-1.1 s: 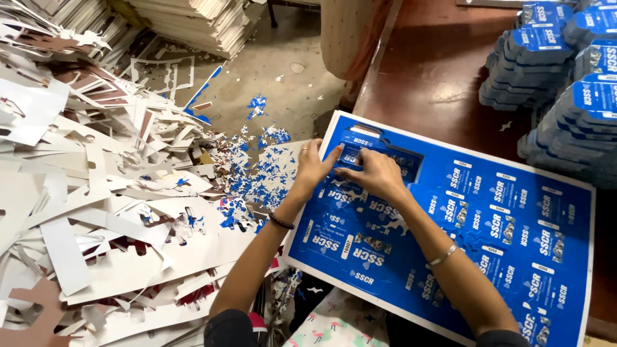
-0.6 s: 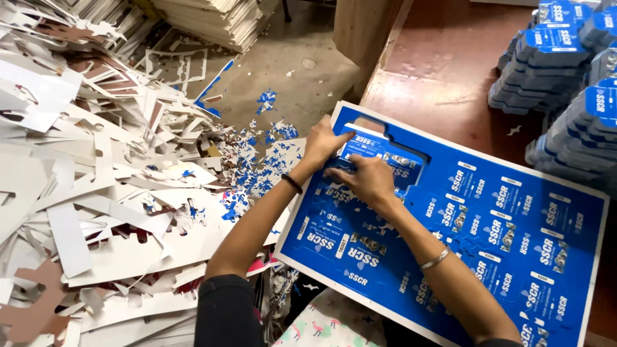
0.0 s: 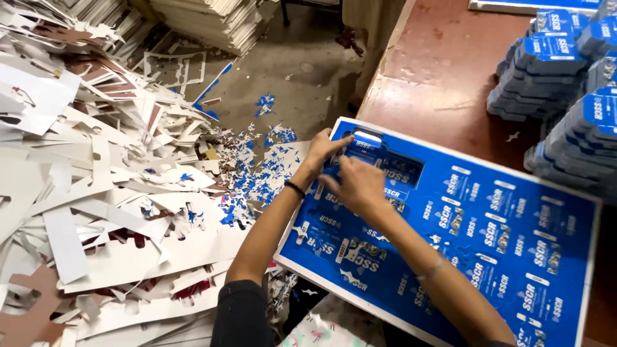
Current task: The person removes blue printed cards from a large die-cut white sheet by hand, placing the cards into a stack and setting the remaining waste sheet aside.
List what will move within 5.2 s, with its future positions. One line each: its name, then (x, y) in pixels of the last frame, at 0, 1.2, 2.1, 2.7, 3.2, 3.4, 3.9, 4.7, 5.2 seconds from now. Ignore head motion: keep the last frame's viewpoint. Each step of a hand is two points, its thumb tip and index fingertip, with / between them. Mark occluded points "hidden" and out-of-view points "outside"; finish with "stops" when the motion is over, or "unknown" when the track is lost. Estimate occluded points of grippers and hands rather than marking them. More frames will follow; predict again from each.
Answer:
bunch of blue printed cards: (355, 200) (367, 197) (467, 160) (504, 156) (486, 156) (492, 159) (485, 137) (444, 145) (458, 168)
left hand: (351, 138)/(340, 138) (345, 137)/(335, 127) (356, 135)/(337, 129) (459, 158)/(456, 140) (466, 164)/(462, 147) (461, 169)/(469, 151) (451, 154)/(447, 139) (445, 149)/(450, 137) (456, 178)/(461, 163)
right hand: (321, 174)/(343, 171) (317, 204)/(327, 190) (513, 155)/(511, 142) (524, 167)/(546, 147) (483, 160)/(492, 132) (483, 152)/(479, 146) (410, 140)/(429, 109) (483, 141)/(475, 143) (503, 142)/(489, 145)

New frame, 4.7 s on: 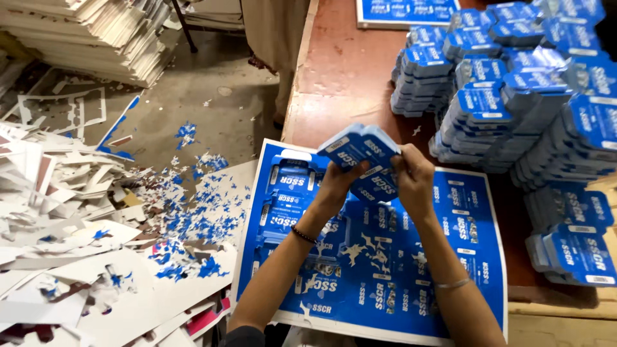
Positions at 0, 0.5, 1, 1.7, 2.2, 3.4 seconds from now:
bunch of blue printed cards: (364, 162) (381, 179) (339, 143) (429, 260) (541, 243) hidden
left hand: (366, 165)/(368, 154) (381, 189)/(382, 175) (348, 156)/(359, 146) (395, 270)/(401, 249) (391, 192)/(384, 138) (235, 247)/(234, 240)
right hand: (393, 154)/(389, 156) (410, 150)/(401, 155) (331, 175)/(336, 130) (446, 290)/(468, 242) (589, 291)/(588, 279) (441, 247)/(440, 239)

